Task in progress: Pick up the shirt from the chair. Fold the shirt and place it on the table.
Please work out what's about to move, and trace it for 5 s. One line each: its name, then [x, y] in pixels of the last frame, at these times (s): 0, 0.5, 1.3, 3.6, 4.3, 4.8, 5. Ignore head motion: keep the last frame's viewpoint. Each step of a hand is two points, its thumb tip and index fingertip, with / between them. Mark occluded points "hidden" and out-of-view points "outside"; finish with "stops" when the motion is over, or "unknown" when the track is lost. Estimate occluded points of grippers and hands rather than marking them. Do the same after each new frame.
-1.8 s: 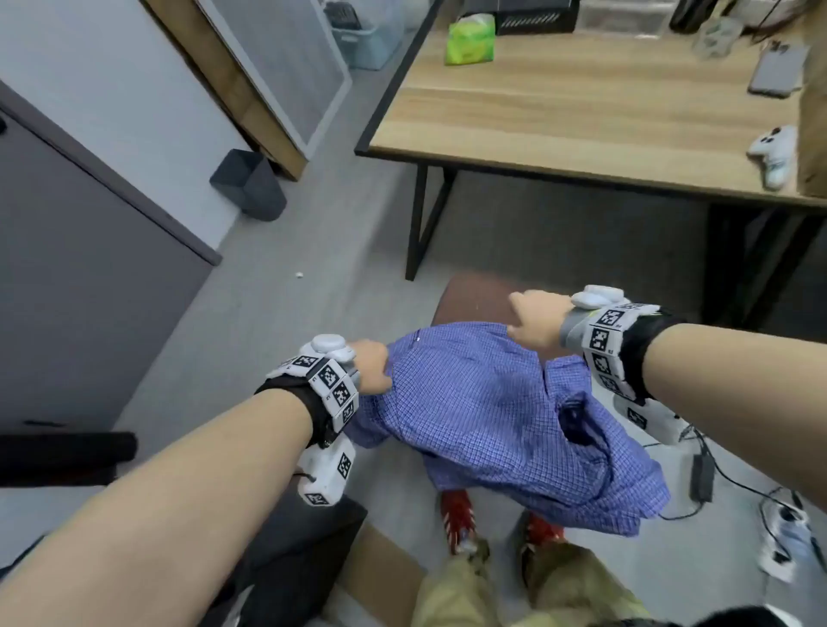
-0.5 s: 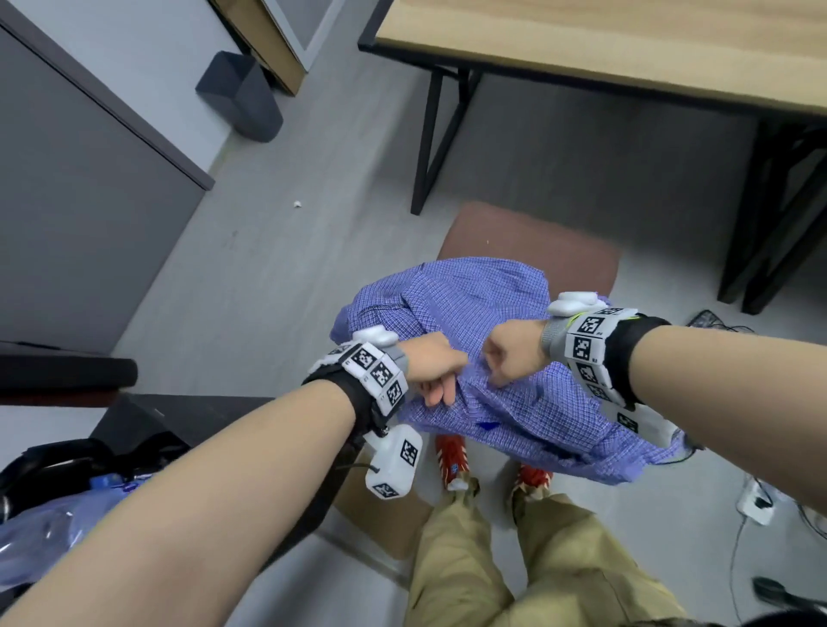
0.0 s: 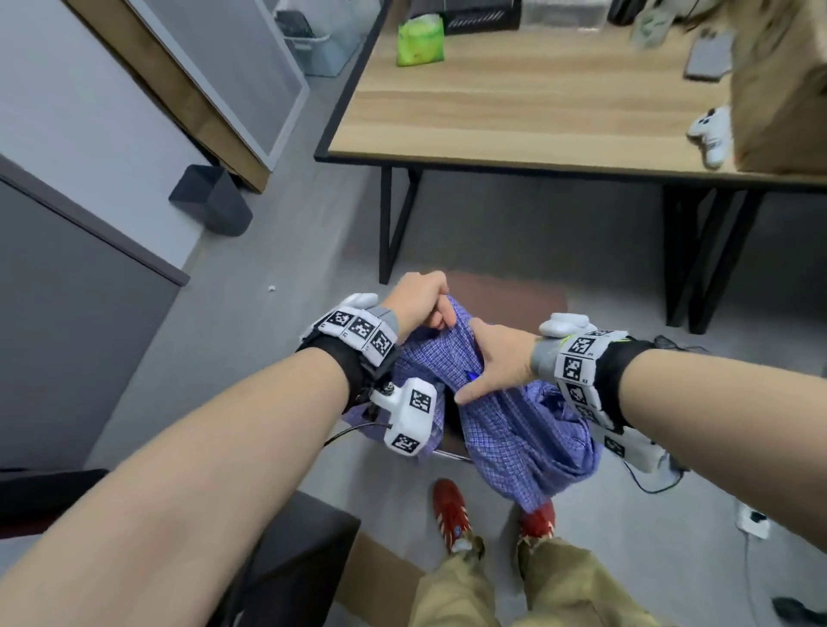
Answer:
blue checked shirt: [498, 414] [500, 348] [447, 221] hidden [547, 112] [615, 110] [569, 119]
left hand: [443, 292]/[448, 324] [461, 339]/[459, 317] outside/[391, 42] unknown
right hand: [453, 401]/[468, 350] [477, 331]/[486, 322] [559, 36]/[556, 73] unknown

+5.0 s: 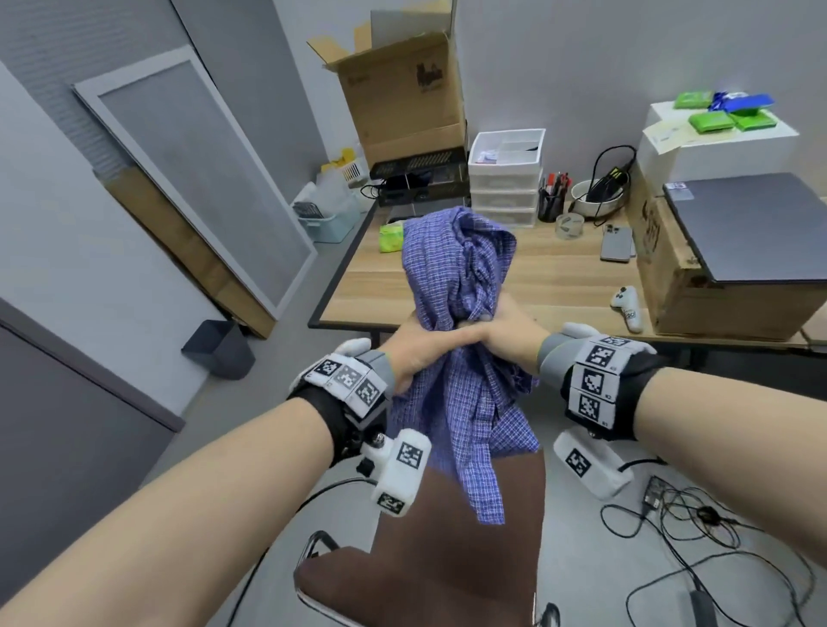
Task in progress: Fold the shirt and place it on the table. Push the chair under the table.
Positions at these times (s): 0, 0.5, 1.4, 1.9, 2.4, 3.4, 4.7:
blue checked shirt: [461, 359] [439, 296] [489, 273] [490, 294] [483, 282] [492, 281] [492, 281]
brown chair with chrome frame: [455, 543] [455, 543] [455, 543] [455, 543] [455, 543] [455, 543] [473, 415]
left hand: [486, 331]/[471, 311] [430, 274]/[435, 286] [460, 266]/[436, 265] [480, 294]/[460, 296] [459, 294]/[450, 299] [350, 564]/[354, 511] [409, 417]/[417, 366]
right hand: [453, 329]/[450, 300] [413, 352]/[450, 284] [525, 267]/[517, 260] [518, 288]/[509, 284] [493, 282]/[499, 254] [442, 532]/[452, 496] [481, 453]/[485, 373]

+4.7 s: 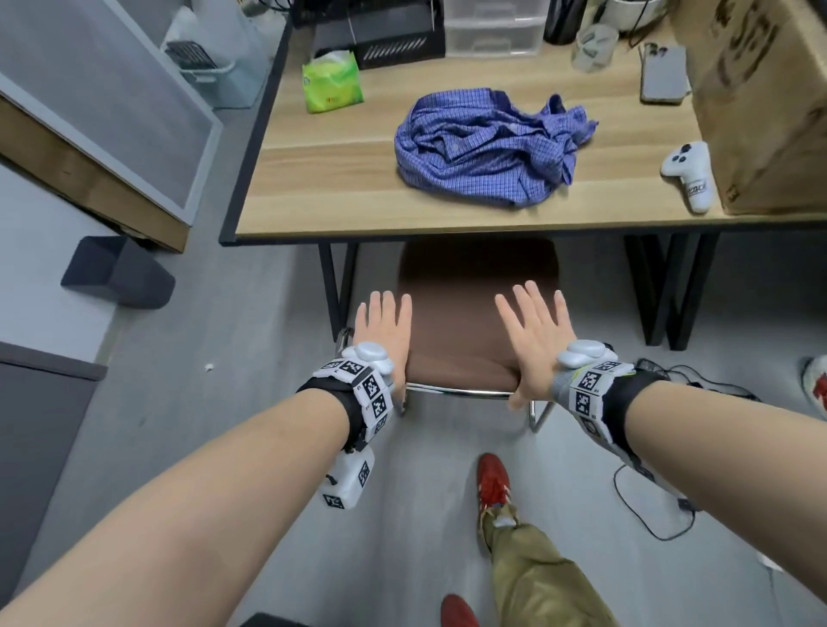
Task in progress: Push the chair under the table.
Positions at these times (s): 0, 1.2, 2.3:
brown chair with chrome frame: [465, 330] [477, 276] [476, 238]
left hand: [397, 369]/[400, 294] [432, 284]/[434, 198] [439, 152]/[426, 137]
right hand: [507, 411]/[504, 296] [525, 284]/[522, 189] [555, 206]/[563, 203]

